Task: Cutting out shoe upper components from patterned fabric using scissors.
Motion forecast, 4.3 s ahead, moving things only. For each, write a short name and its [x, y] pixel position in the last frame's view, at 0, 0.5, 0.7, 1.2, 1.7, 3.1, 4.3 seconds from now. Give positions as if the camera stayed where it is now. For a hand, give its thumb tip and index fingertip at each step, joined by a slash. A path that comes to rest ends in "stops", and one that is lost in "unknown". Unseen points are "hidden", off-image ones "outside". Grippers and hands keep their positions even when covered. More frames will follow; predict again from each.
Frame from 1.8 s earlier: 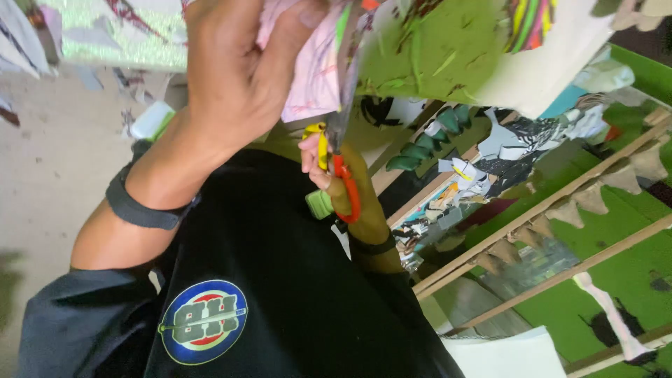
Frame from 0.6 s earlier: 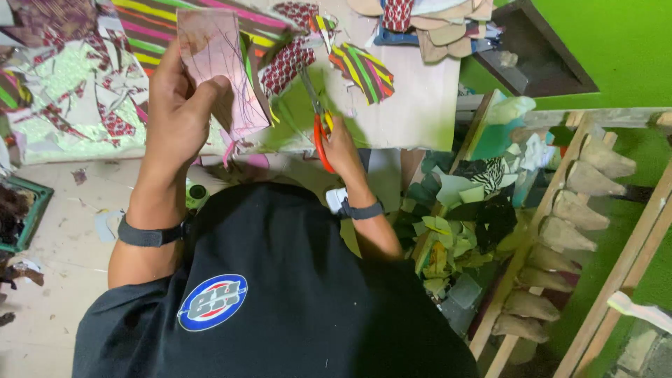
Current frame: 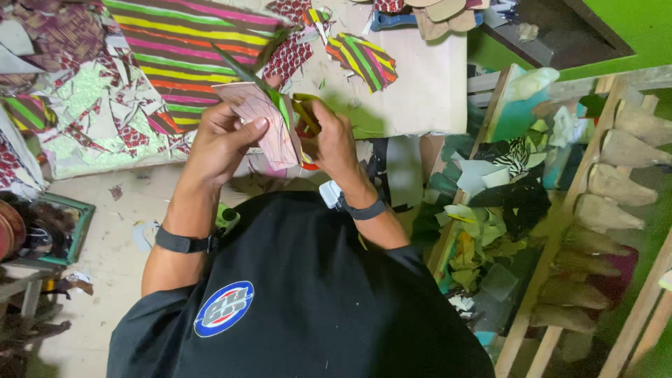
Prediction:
scissors with orange and yellow handles: [281, 101] [300, 113] [331, 127] [320, 160] [308, 158] stops
pink template with striped fabric piece: [265, 122] [238, 99] [201, 76] [209, 87] [237, 102] [240, 99] [242, 99]
left hand: [264, 123]/[267, 104] [234, 102]/[230, 91] [200, 81]/[197, 73] [208, 88]/[207, 71] [234, 99]/[232, 85] [236, 97]/[238, 82] [240, 97]/[242, 79]
right hand: [291, 134]/[298, 105] [299, 143]/[306, 120] [342, 154]/[318, 137] [340, 160]/[320, 184] [330, 155]/[312, 171] [323, 190]/[310, 177] [324, 194]/[315, 184]

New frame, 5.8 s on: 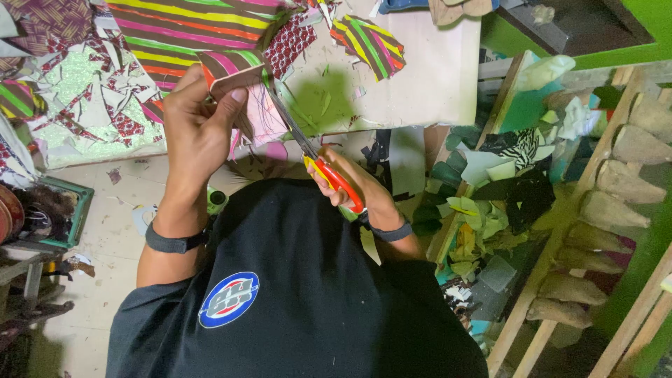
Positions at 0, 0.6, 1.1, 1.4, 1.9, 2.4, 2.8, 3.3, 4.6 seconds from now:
scissors with orange and yellow handles: [309, 150] [307, 149] [304, 147] [305, 145] [301, 145] [298, 144] [292, 138] [289, 144] [286, 143]
pink template with striped fabric piece: [243, 92] [243, 93] [246, 95] [247, 95] [243, 99] [242, 98] [236, 98] stops
left hand: [243, 92]/[245, 73] [244, 95]/[246, 76] [246, 96]/[248, 78] [245, 94]/[247, 78] [243, 95]/[240, 74] [242, 97]/[241, 77] [233, 98]/[230, 76] [227, 102]/[220, 75] [231, 104]/[224, 80]
right hand: [338, 205]/[311, 171] [338, 206]/[309, 168] [336, 203]/[307, 167] [333, 203]/[310, 166] [328, 204]/[304, 167] [320, 197]/[302, 165] [320, 206]/[295, 156] [314, 207]/[294, 162] [310, 200]/[292, 164]

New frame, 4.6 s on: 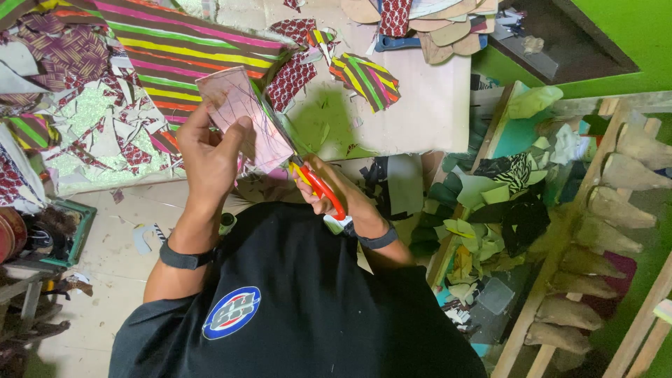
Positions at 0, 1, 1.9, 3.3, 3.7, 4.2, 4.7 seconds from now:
pink template with striped fabric piece: [246, 118] [244, 121] [243, 121] [242, 133] stops
left hand: [243, 120]/[237, 98] [245, 112]/[232, 91] [244, 113]/[232, 94] [241, 126]/[226, 101] stops

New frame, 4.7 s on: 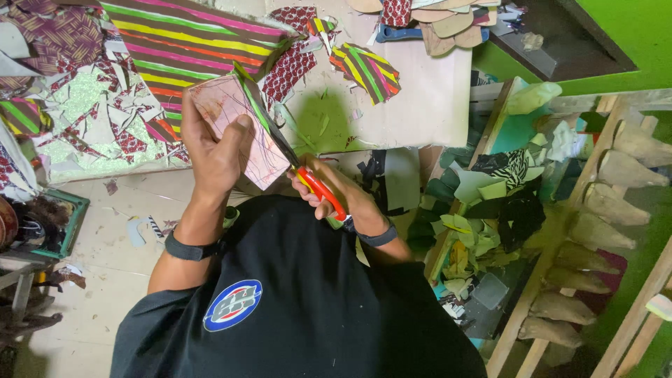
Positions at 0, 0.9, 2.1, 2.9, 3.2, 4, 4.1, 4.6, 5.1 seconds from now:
scissors with orange and yellow handles: [290, 158] [292, 156] [291, 159] [286, 121] [262, 101] [233, 111] [224, 111] [252, 122] [295, 120]
pink template with striped fabric piece: [242, 126] [243, 127] [243, 132] [124, 142] [76, 150] [4, 144] [4, 139] [22, 140] [58, 140]
left hand: [242, 119]/[220, 91] [244, 115]/[226, 95] [244, 118]/[228, 92] [126, 132]/[96, 106] [77, 140]/[46, 111] [5, 131]/outside [4, 128]/outside [24, 128]/outside [59, 127]/[41, 102]
right hand: [319, 218]/[293, 178] [322, 219]/[298, 178] [317, 219]/[294, 180] [288, 142]/[290, 136] [263, 121]/[259, 111] [206, 143]/[213, 104] [205, 153]/[202, 113] [227, 148]/[247, 105] [272, 135]/[279, 129]

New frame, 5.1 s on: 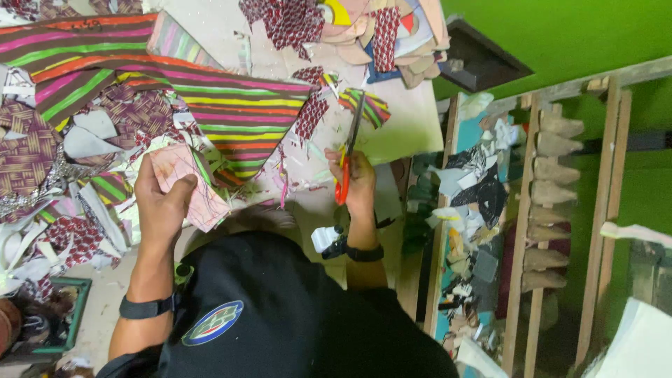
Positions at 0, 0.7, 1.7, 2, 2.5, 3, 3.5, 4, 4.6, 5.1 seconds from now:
scissors with orange and yellow handles: [349, 149] [363, 154] [344, 154] [337, 154] [338, 148] [330, 153] [334, 155] [334, 155] [332, 157] [338, 155]
pink template with striped fabric piece: [190, 186] [248, 174] [325, 108] [321, 118] [313, 123] [308, 131] [308, 137] stops
left hand: [191, 176]/[181, 158] [249, 166]/[241, 146] [323, 99]/[309, 74] [321, 109]/[304, 84] [314, 115]/[296, 95] [308, 122]/[291, 99] [306, 128]/[292, 104] stops
right hand: [331, 163]/[337, 158] [351, 170]/[358, 163] [368, 171]/[340, 169] [355, 172]/[336, 167] [354, 167]/[340, 167] [347, 184]/[337, 173] [369, 188]/[337, 178] [360, 192]/[338, 175] [355, 200]/[337, 174] [377, 195]/[334, 167]

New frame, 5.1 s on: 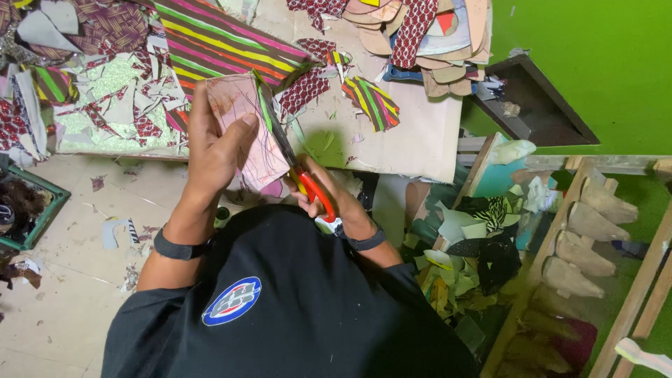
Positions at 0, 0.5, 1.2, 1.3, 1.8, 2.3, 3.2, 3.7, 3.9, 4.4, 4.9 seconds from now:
pink template with striped fabric piece: [249, 129] [252, 131] [263, 133] [265, 135] [263, 134] [254, 136] [254, 132] [256, 134] stops
left hand: [251, 118]/[232, 78] [255, 119]/[236, 83] [264, 122]/[249, 91] [268, 123]/[252, 94] [265, 122]/[250, 91] [258, 124]/[246, 89] [258, 121]/[250, 86] [260, 123]/[252, 94] [261, 122]/[252, 88] [262, 123]/[255, 92] [263, 125]/[256, 96]
right hand: [315, 216]/[288, 168] [311, 212]/[287, 165] [297, 213]/[291, 170] [310, 215]/[291, 170] [300, 212]/[289, 160] [317, 215]/[286, 165] stops

